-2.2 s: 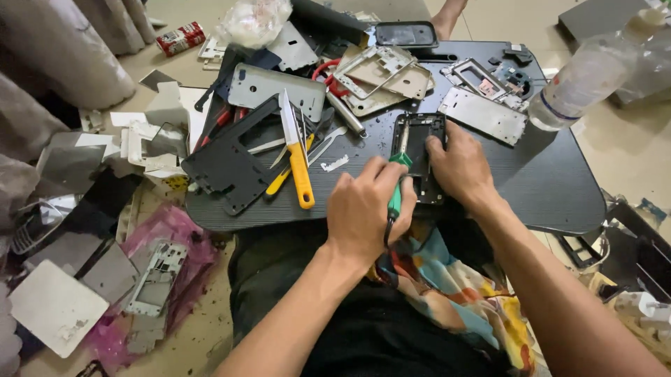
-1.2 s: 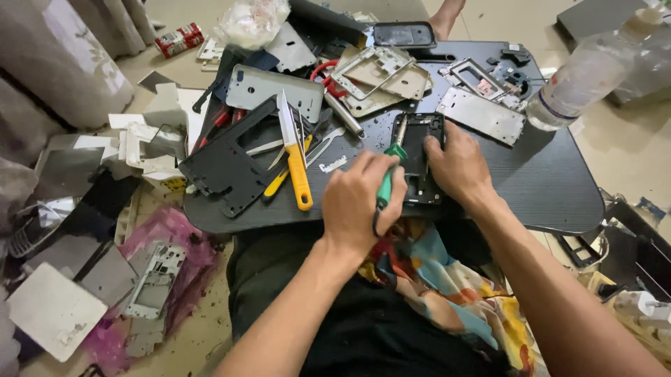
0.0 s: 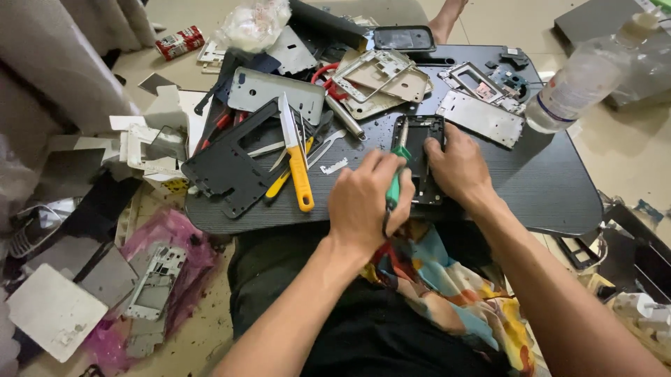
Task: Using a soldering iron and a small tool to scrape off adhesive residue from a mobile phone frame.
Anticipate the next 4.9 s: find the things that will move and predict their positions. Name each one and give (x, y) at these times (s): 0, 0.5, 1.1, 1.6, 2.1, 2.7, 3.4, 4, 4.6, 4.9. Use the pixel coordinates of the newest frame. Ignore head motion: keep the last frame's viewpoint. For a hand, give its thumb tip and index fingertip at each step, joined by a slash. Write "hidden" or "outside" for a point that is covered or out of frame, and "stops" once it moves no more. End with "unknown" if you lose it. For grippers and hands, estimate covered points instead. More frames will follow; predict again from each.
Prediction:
green soldering iron: (398, 162) (389, 177) (425, 180) (482, 158) (514, 160) stops
black phone frame: (418, 159) (418, 161) (421, 161) (423, 160) (423, 160) (423, 160) (420, 178) (415, 181) stops
small thin metal tool: (302, 134) (302, 134) (302, 134) (302, 134) (302, 134) (302, 134) (318, 118) (368, 158) (370, 167) (372, 170)
left hand: (406, 174)/(402, 165) (400, 188)/(399, 180) (443, 200)/(442, 197) (466, 209)/(486, 189) (386, 193)/(398, 173) (332, 153)/(324, 139) (305, 132)/(301, 132) (360, 168)/(355, 166) (368, 172)/(371, 165) (367, 173)/(374, 165)
right hand: (433, 142)/(441, 130) (431, 141)/(441, 131) (455, 154)/(462, 166) (497, 169)/(475, 176) (518, 168)/(534, 164) (400, 163)/(462, 126) (399, 194)/(439, 152) (394, 192)/(430, 160) stops

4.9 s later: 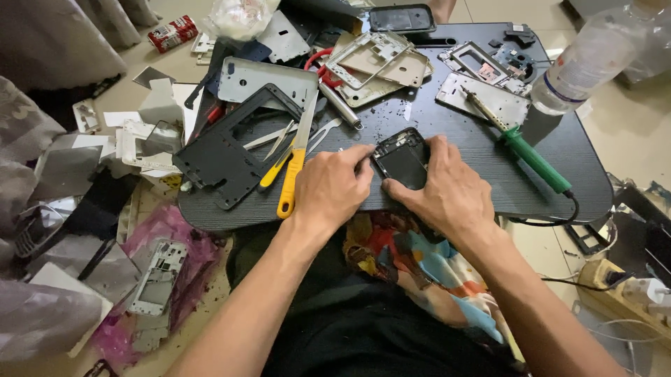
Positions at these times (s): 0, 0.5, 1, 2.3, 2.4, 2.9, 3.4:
black phone frame: (413, 173) (414, 171) (414, 174) (408, 193) (407, 193) (404, 192) (410, 193)
left hand: (363, 163)/(370, 154) (376, 174)/(377, 153) (379, 170)/(380, 150) (384, 165)/(387, 152) (384, 155)/(388, 148) (378, 156)/(385, 149) (386, 162)/(392, 152)
right hand: (391, 182)/(431, 145) (391, 181)/(432, 145) (393, 181)/(436, 152) (405, 168)/(429, 173) (402, 168)/(427, 172) (410, 162)/(435, 171) (413, 165)/(436, 174)

